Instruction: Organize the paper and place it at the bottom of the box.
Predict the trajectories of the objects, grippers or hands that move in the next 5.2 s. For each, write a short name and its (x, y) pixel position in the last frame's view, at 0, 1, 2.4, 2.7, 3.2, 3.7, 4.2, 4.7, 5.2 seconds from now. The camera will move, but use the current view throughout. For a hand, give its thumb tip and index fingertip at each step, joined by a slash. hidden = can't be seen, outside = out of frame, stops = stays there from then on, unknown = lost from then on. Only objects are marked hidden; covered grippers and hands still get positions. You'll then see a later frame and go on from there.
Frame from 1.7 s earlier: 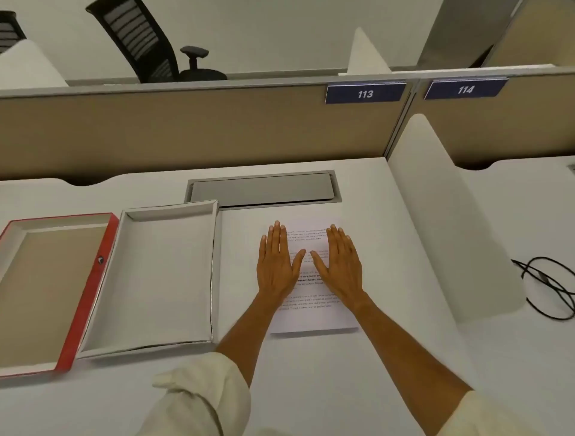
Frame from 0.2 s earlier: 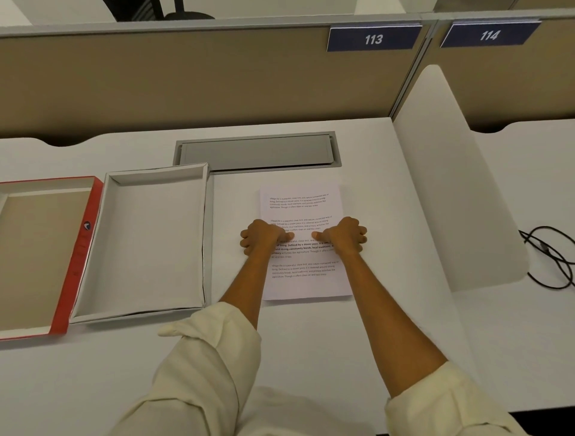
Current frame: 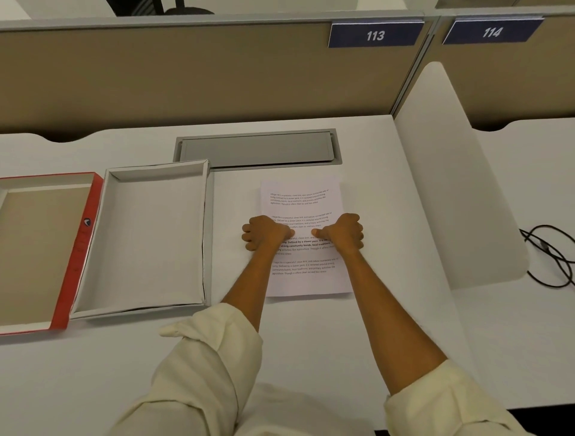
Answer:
stack of printed paper: (305, 235) (303, 234) (314, 209) (315, 212) (314, 206) (307, 204) (287, 217) (229, 225) (165, 222)
left hand: (293, 231)/(261, 226) (289, 230)/(269, 228) (290, 218)/(268, 200) (295, 219)/(267, 193) (295, 211)/(271, 194) (292, 197)/(269, 189) (271, 207)/(255, 199) (216, 213)/(204, 205) (154, 213)/(146, 207)
right hand: (312, 231)/(347, 225) (315, 231)/(330, 229) (332, 218)/(358, 196) (328, 219)/(361, 190) (324, 214)/(356, 197) (323, 197)/(353, 187) (304, 210)/(327, 203) (251, 214)/(277, 208) (191, 214)/(220, 207)

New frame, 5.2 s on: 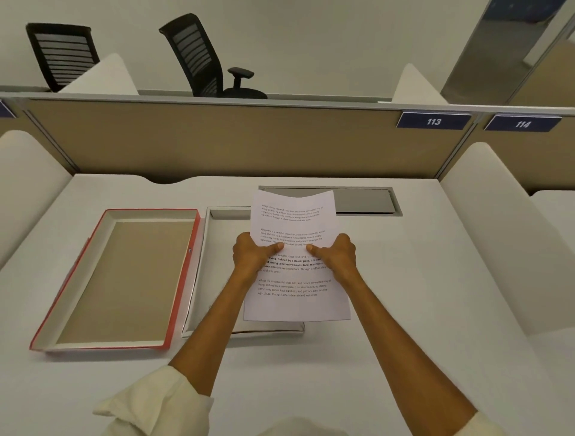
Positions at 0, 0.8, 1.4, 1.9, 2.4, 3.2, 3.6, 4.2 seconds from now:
stack of printed paper: (295, 251) (242, 257) (246, 260) stops
left hand: (281, 243)/(267, 238) (232, 253)/(220, 247) (235, 256)/(223, 253) (235, 260)/(222, 256) (236, 261)/(222, 258) (235, 262)/(218, 252) (235, 262)/(218, 252) (235, 262)/(210, 249)
right hand: (306, 247)/(325, 244) (254, 253)/(272, 249) (257, 256)/(274, 251) (256, 262)/(273, 258) (257, 262)/(278, 257) (260, 263)/(280, 252) (262, 261)/(280, 250) (264, 265)/(285, 250)

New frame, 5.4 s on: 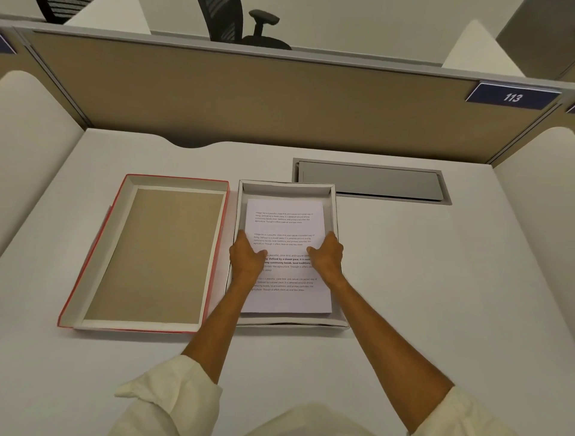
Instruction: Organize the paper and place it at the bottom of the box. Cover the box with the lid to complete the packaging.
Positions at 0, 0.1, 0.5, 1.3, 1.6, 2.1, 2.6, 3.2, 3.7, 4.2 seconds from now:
left hand: (268, 249)/(251, 233) (271, 242)/(255, 227) (279, 275)/(283, 287) (288, 280)/(287, 281) (285, 279)/(285, 284) (286, 280)/(285, 281) (231, 248)/(227, 243) (108, 243)/(95, 221) (99, 257)/(92, 255) (79, 242)/(72, 240)
right hand: (310, 246)/(321, 237) (310, 235)/(320, 223) (299, 193)/(293, 187) (292, 197)/(281, 200) (292, 197)/(281, 200) (294, 198)/(281, 199) (266, 199)/(264, 183) (203, 247)/(215, 226) (207, 259)/(208, 241) (214, 261)/(211, 241)

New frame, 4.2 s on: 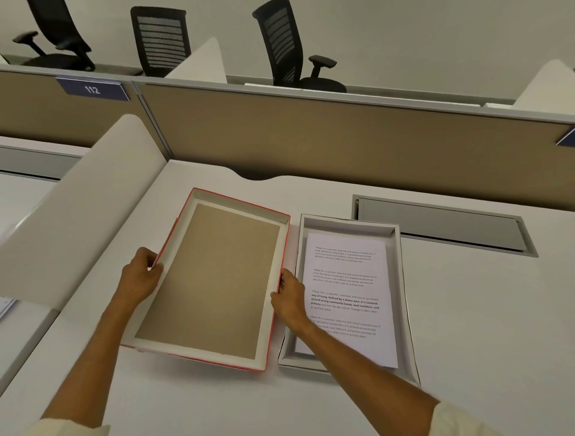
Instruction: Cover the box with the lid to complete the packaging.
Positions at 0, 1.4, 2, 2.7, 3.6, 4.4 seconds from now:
red box lid: (217, 279) (254, 282) (281, 260) (356, 287) (351, 291) (352, 293)
left hand: (160, 264)/(154, 261) (234, 234)/(222, 226) (245, 249)/(261, 265) (299, 255)/(296, 246) (301, 264)/(296, 254) (334, 280)/(316, 254)
right hand: (274, 294)/(273, 274) (244, 223)/(252, 220) (330, 213)/(319, 212) (436, 261)/(417, 256) (417, 279)/(401, 278) (369, 288)/(391, 263)

